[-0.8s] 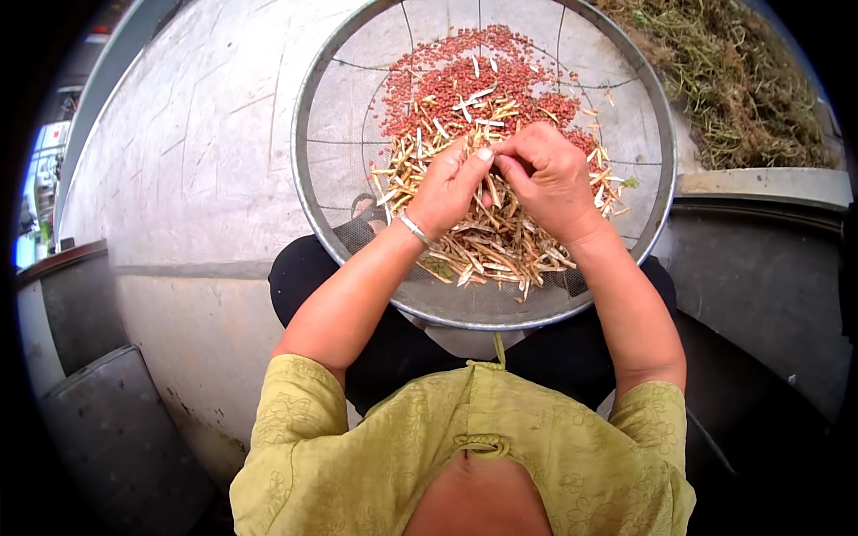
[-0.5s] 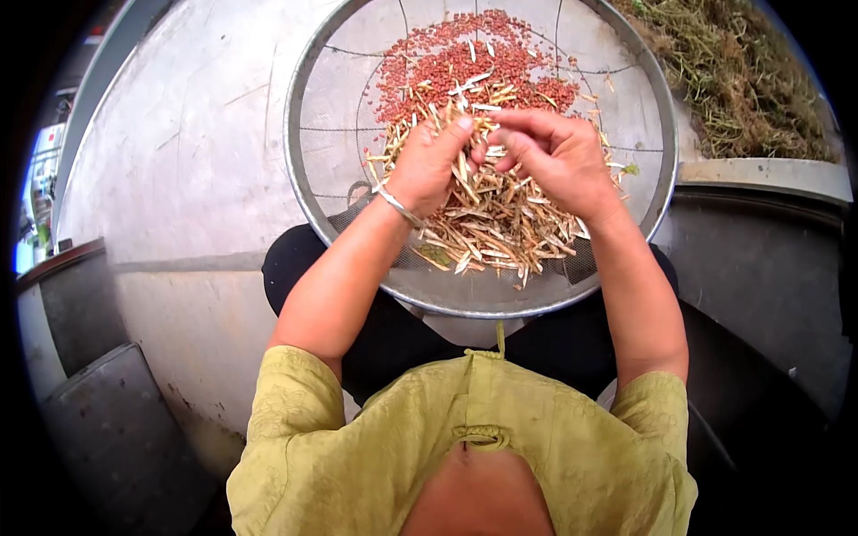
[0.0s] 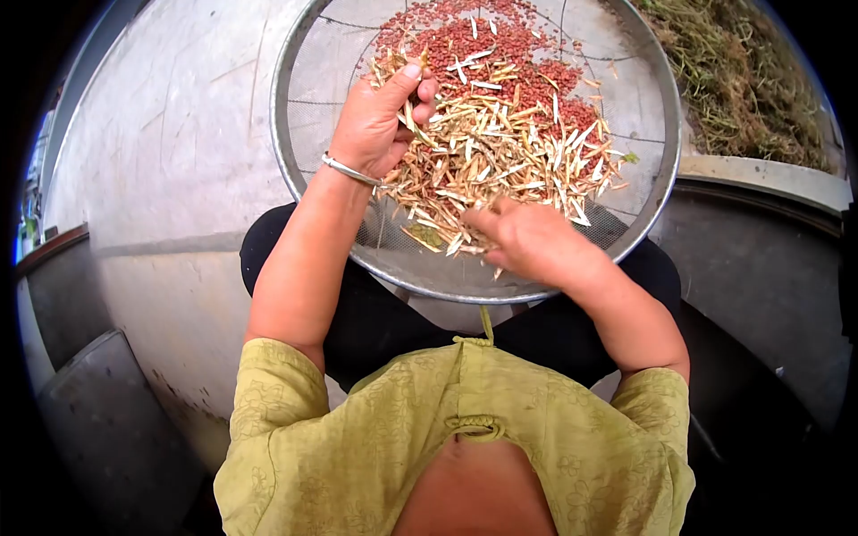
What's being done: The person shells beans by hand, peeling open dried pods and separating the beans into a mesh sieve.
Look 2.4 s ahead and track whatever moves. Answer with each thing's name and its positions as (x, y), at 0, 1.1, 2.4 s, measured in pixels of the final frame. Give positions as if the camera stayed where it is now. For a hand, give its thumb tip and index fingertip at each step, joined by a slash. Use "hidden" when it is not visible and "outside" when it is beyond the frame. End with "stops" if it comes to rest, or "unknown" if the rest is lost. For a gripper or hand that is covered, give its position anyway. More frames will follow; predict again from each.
bunch of dried bean pods: (398, 76) (451, 110) (470, 115)
left hand: (414, 63)/(426, 75) (468, 111)/(467, 123) (501, 132)/(503, 120)
right hand: (501, 252)/(476, 218) (530, 128)/(515, 108) (508, 116)/(512, 113)

